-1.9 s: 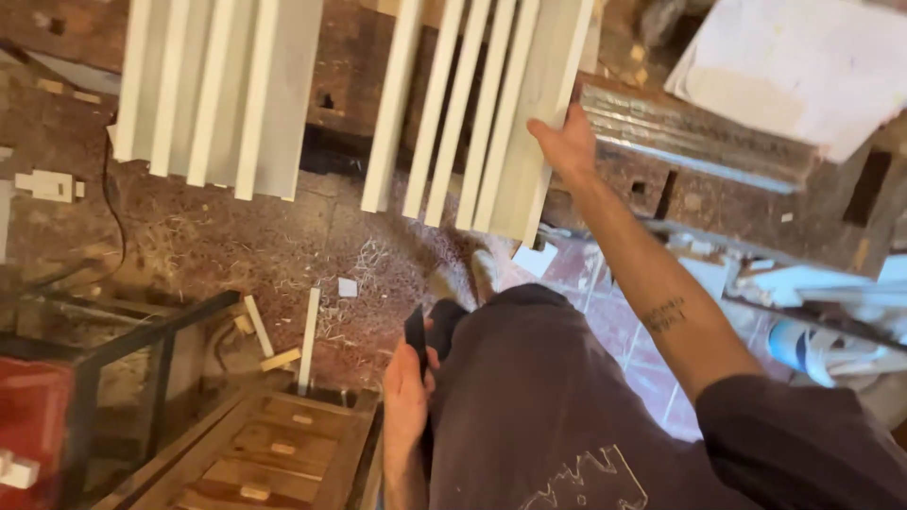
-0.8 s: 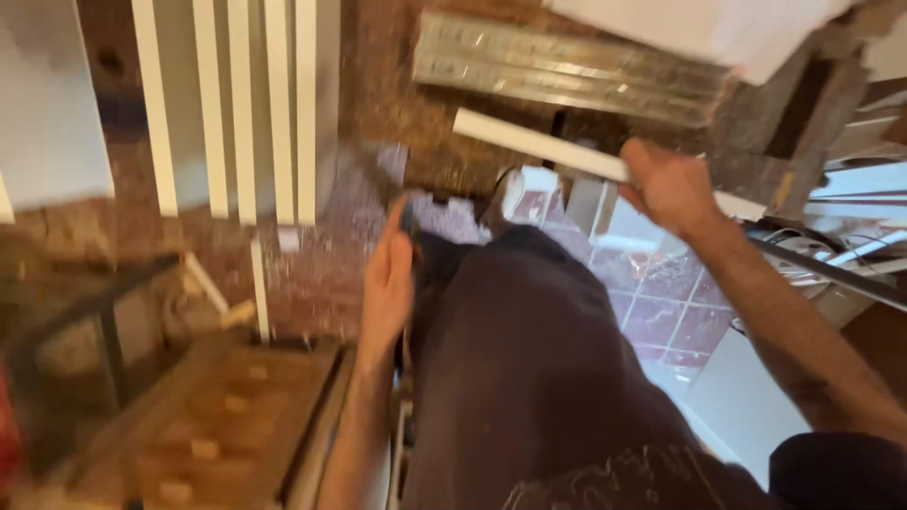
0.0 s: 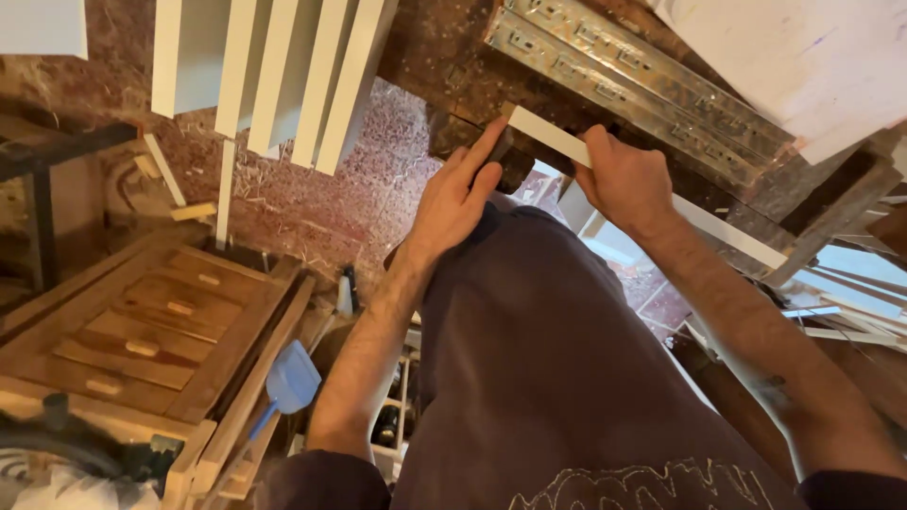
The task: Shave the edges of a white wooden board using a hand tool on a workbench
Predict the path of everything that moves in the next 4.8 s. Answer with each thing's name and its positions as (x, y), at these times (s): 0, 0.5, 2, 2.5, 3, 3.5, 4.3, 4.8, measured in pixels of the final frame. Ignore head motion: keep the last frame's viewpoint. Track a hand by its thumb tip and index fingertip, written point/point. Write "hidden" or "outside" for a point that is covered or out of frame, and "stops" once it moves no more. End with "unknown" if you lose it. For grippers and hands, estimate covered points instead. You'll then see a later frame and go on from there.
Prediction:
wooden-handled chisel: (451, 201) (470, 177) (500, 203) (522, 184) (522, 167) (556, 185) (659, 213) (720, 226)
white wooden board: (645, 187) (644, 183) (726, 222) (730, 224) (731, 224) (727, 221) (747, 225) (732, 226)
left hand: (494, 168)/(499, 119) (508, 141)/(509, 96) (593, 215)/(607, 200) (611, 206)/(625, 187) (626, 204)/(624, 191) (686, 213)/(644, 209) (748, 228)/(699, 212) (786, 239)/(732, 223)
right hand: (569, 162)/(593, 150) (569, 166)/(594, 148) (654, 237)/(668, 214) (657, 234)/(670, 207) (657, 241)/(673, 206) (665, 223)/(688, 210) (819, 238)/(892, 246) (815, 229)/(850, 230)

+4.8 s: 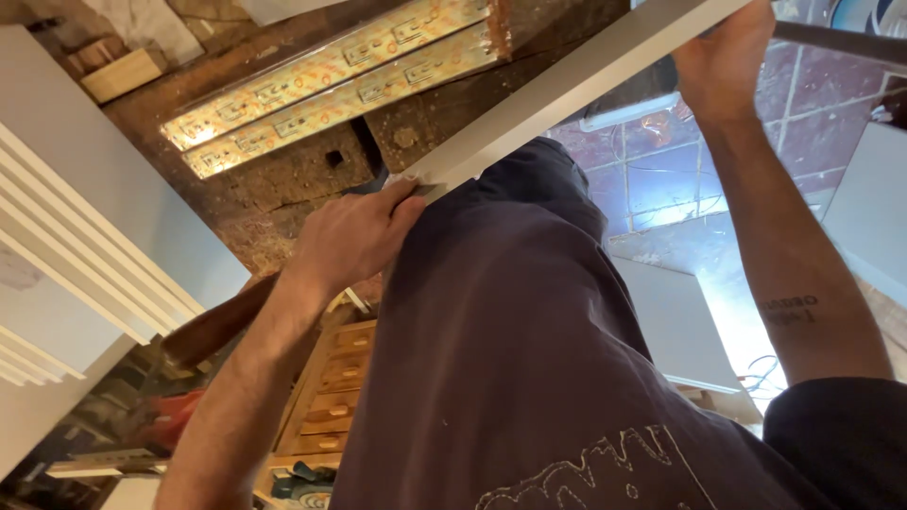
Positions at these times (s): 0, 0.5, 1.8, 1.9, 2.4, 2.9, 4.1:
wooden-handled chisel: (291, 276) (509, 101) (361, 226) (335, 240) (347, 276) (322, 278) (202, 345)
white wooden board: (581, 82) (586, 87) (559, 88) (559, 88) (559, 88) (559, 88) (583, 98)
curly white shaving: hidden (648, 0) outside (581, 14) (559, 38) hidden hidden
left hand: (421, 195)/(417, 186) (697, 27)/(632, 85) (397, 156)/(392, 214) (352, 191)/(383, 190) (362, 242)/(382, 205) (325, 258)/(351, 216) (172, 332)/(194, 280)
right hand: (651, 20)/outside (669, 21)/outside outside outside outside (789, 282)/(795, 269) (603, 49)/(640, 72)

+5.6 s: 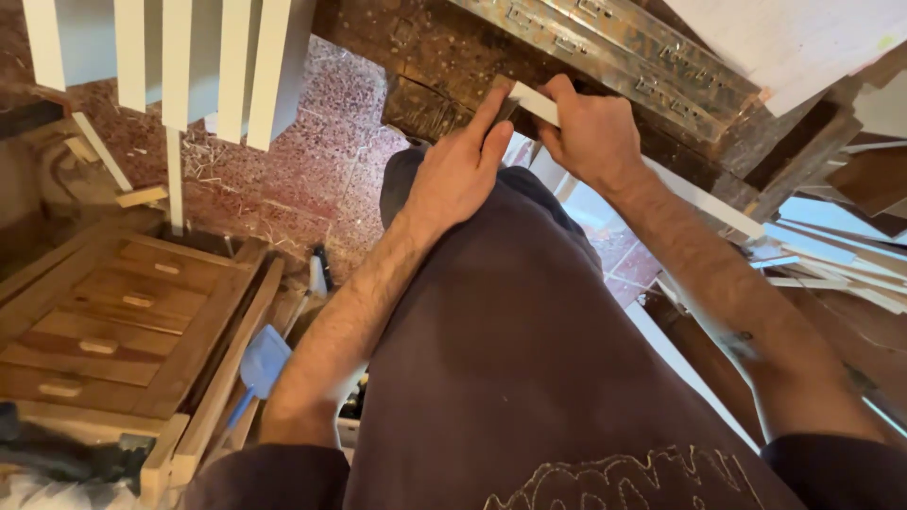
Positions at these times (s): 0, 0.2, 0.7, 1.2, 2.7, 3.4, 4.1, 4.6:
wooden-handled chisel: (461, 170) (471, 167) (464, 158) (449, 147) (484, 123) (547, 116) (608, 129) (733, 165)
white wooden board: (638, 163) (649, 159) (666, 168) (712, 167) (789, 163) (856, 192) outside (905, 233)
left hand: (506, 124)/(503, 81) (514, 122)/(511, 78) (514, 114)/(514, 87) (548, 151)/(565, 134) (630, 158)/(587, 153) (670, 159)/(633, 140) (700, 179)/(656, 165) (823, 217)/(755, 213)
right hand: (542, 120)/(548, 94) (543, 118)/(551, 90) (544, 135)/(555, 106) (587, 182)/(600, 158) (587, 178)/(611, 151) (796, 217)/(876, 215) (796, 199)/(847, 208) (771, 201)/(817, 207)

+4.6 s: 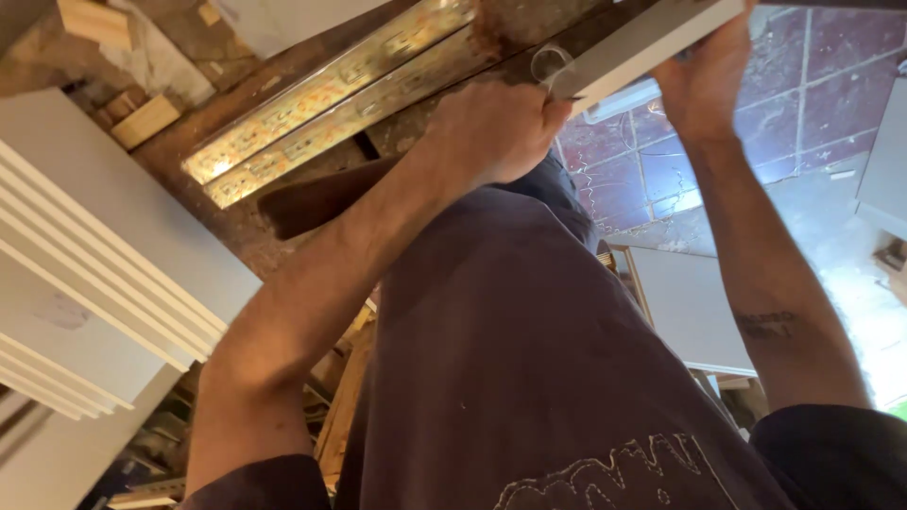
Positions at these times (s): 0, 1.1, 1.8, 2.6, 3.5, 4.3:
wooden-handled chisel: (404, 167) (542, 57) (263, 390) outside outside outside
white wooden board: (602, 74) (691, 69) (382, 254) (280, 502) outside outside
left hand: (567, 95)/(536, 129) outside/(694, 15) (249, 368)/(263, 303) outside outside outside
right hand: (620, 43)/outside (662, 33)/outside (637, 179)/(634, 155) (276, 472)/(265, 458) outside outside

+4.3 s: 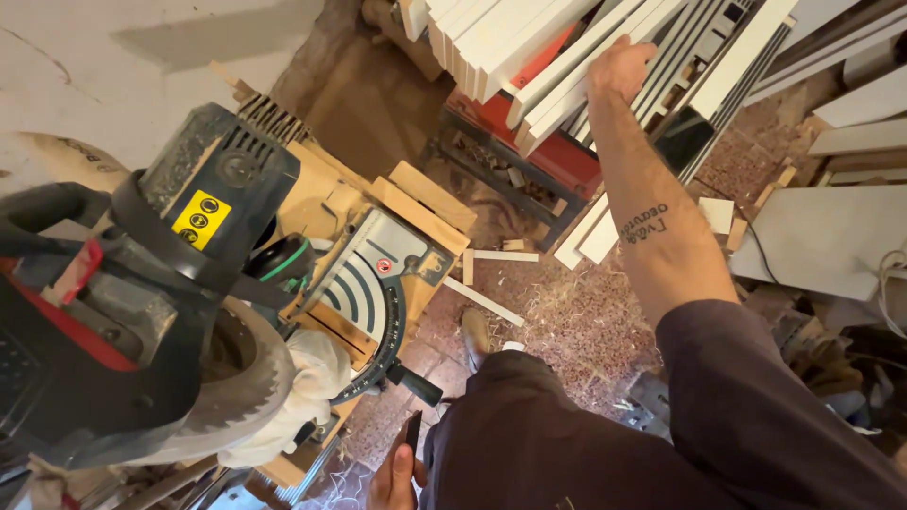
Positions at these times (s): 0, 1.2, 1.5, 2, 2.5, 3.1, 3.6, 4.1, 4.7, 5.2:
wooden-handled chisel: (404, 453) outside outside outside outside outside outside outside outside outside
left hand: (401, 450)/(414, 423) outside outside outside outside outside outside outside outside outside
right hand: (635, 43)/(629, 54) outside outside outside outside outside outside outside outside outside

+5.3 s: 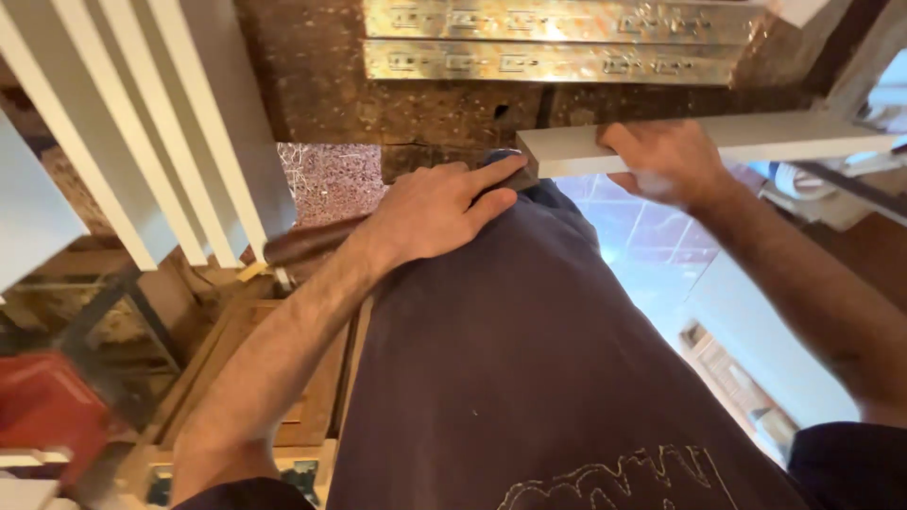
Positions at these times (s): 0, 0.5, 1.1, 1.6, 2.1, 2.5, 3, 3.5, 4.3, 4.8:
wooden-handled chisel: (397, 215) (416, 158) (430, 136) (435, 124) (433, 166) (481, 163) (529, 184) (563, 187) (738, 151) (845, 111)
white wooden board: (701, 142) (710, 133) (721, 130) (720, 137) (723, 132) (735, 136) (729, 137) (758, 136) (812, 138) outside
left hand: (508, 186)/(518, 159) (540, 165)/(547, 141) (546, 150)/(559, 133) (548, 148)/(561, 132) (588, 158)/(558, 156) (636, 159)/(595, 164) (668, 166)/(625, 150) (686, 171)/(641, 156) (866, 148)/(799, 163) outside/(897, 137)
right hand: (596, 179)/(617, 147) (613, 176)/(621, 138) (614, 170)/(629, 135) (619, 172)/(633, 136) (617, 176)/(628, 142) (622, 174)/(634, 125) (836, 146)/(899, 144) (816, 130)/(906, 107) (805, 124)/(844, 111) (849, 129)/(900, 112)

